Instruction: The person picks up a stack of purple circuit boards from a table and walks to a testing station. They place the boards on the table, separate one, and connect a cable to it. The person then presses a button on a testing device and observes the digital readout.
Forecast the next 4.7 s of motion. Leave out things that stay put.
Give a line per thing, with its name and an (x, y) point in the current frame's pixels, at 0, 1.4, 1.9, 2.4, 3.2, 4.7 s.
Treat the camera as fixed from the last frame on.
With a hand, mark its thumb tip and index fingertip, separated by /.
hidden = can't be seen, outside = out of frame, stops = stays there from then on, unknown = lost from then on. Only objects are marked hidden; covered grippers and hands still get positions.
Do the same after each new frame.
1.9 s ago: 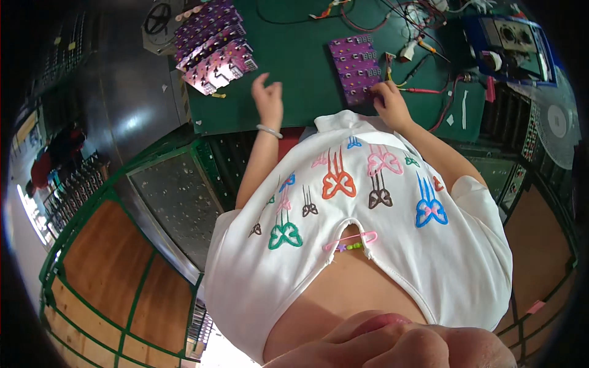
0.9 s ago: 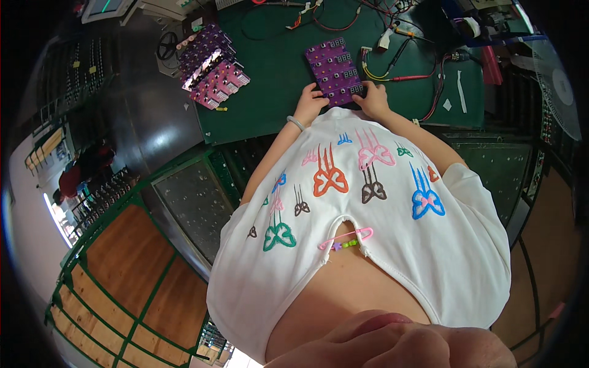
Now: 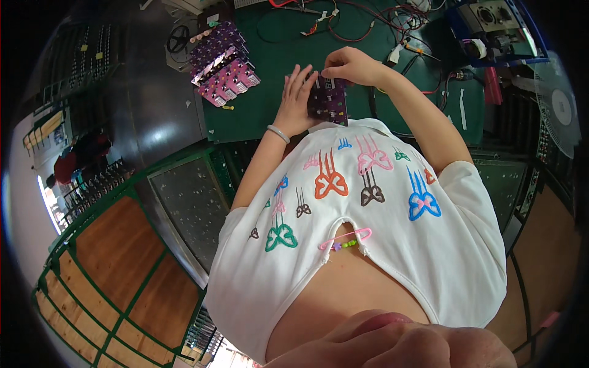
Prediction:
purple circuit board panel: (328, 99) (260, 92) (259, 100) (265, 93) (284, 88) (249, 102)
orange and yellow connector cable with grey probe: (319, 22) (338, 33) (342, 49) (338, 64) (313, 98) (289, 87)
left hand: (326, 117)/(318, 74) (274, 121)/(279, 65) (274, 140)/(286, 69) (295, 124)/(279, 68) (315, 120)/(291, 74) (278, 108)/(233, 100)
right hand: (324, 74)/(329, 76) (345, 39)/(336, 21) (337, 56)/(337, 46) (331, 65)/(324, 57) (312, 102)/(302, 98) (383, 108)/(387, 100)

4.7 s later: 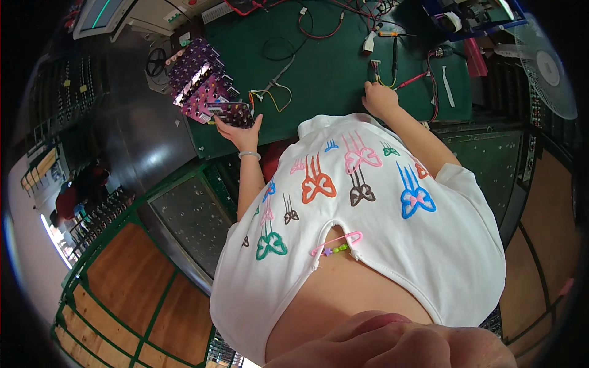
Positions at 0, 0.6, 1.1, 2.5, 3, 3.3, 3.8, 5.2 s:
purple circuit board panel: (232, 114) (255, 109) (265, 107) (266, 109) (266, 109) (266, 109) (266, 109) (267, 103)
orange and yellow connector cable with grey probe: (269, 93) (276, 90) (295, 90) (304, 89) stops
left hand: (262, 115)/(216, 115) (265, 114)/(252, 96) (276, 112)/(264, 96) outside outside (243, 12)/(227, 5) (267, 121)/(242, 117) (291, 120)/(251, 113)
right hand: (366, 98)/(369, 90) (323, 96)/(310, 70) (319, 88)/(314, 80) (359, 106)/(355, 102) (357, 105)/(353, 102) (357, 105)/(353, 102) (349, 109)/(346, 107) (347, 112)/(344, 110)

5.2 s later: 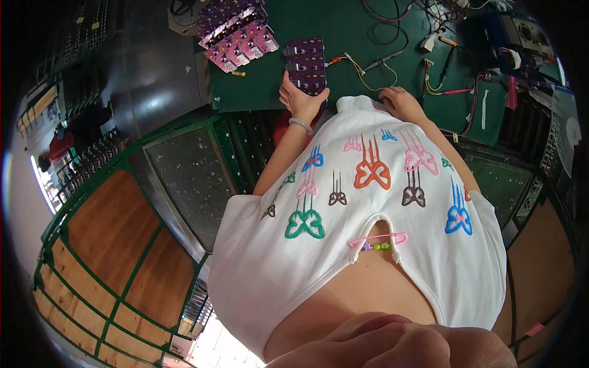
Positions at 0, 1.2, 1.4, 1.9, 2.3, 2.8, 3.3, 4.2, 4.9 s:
purple circuit board panel: (306, 66) (336, 64) (334, 64) (301, 56) (298, 62) stops
left hand: (327, 91)/(284, 73) (315, 79)/(343, 71) (320, 83)/(333, 71) (319, 78)/(288, 57) (370, 74)/(377, 61) (393, 129)/(401, 129) (348, 110)/(346, 107) (359, 106)/(360, 105) (365, 115)/(365, 111)
right hand: (386, 100)/(383, 97) (387, 81)/(384, 61) (377, 69)/(372, 58) (384, 88)/(381, 78) (385, 130)/(384, 125) (393, 159)/(393, 155) (389, 166)/(389, 160) (396, 134)/(396, 126) (392, 125)/(389, 118)

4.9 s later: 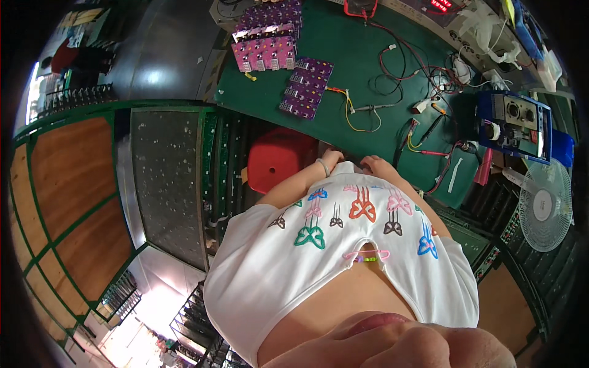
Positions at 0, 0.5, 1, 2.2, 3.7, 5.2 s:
orange and yellow connector cable with grey probe: (352, 109) (352, 109) (352, 109) (352, 109) (342, 99) (346, 94)
red and black cable with white plug: (398, 76) (398, 76) (398, 76) (398, 76) (412, 67) (396, 77)
left hand: (342, 158)/(343, 154) (343, 159)/(344, 158) (334, 151)/(339, 153) (322, 100)/(293, 72) (321, 112)/(287, 81) (320, 142)/(332, 139)
right hand: (365, 170)/(364, 163) (363, 169)/(363, 164) (416, 115)/(415, 106) unknown

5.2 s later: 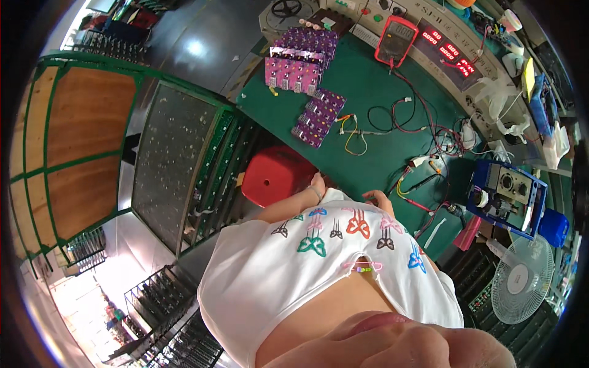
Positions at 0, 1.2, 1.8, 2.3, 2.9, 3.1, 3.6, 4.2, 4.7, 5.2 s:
flat yellow pad: (528, 78) (528, 78) (528, 78) (528, 78) (528, 78) (528, 78) (528, 78) (528, 78) (503, 20) hidden
white tape roll: hidden hidden hidden hidden hidden hidden hidden hidden (529, 74) (532, 63)
left hand: (318, 170)/(330, 171) (330, 182)/(330, 178) (318, 211)/(319, 210) (305, 211)/(308, 212) (249, 218)/(252, 216) (238, 211)/(240, 209) (280, 192)/(284, 194) (313, 169)/(315, 165) (294, 165)/(298, 159) (281, 162)/(281, 156)
right hand: (367, 202)/(365, 196) (358, 206)/(357, 201) (333, 220)/(336, 209) (337, 213)/(339, 207) (333, 251)/(331, 243) (341, 265)/(332, 261) (357, 232)/(358, 231) (503, 92)/(510, 82) (488, 30)/(491, 23) (521, 60)/(528, 63)

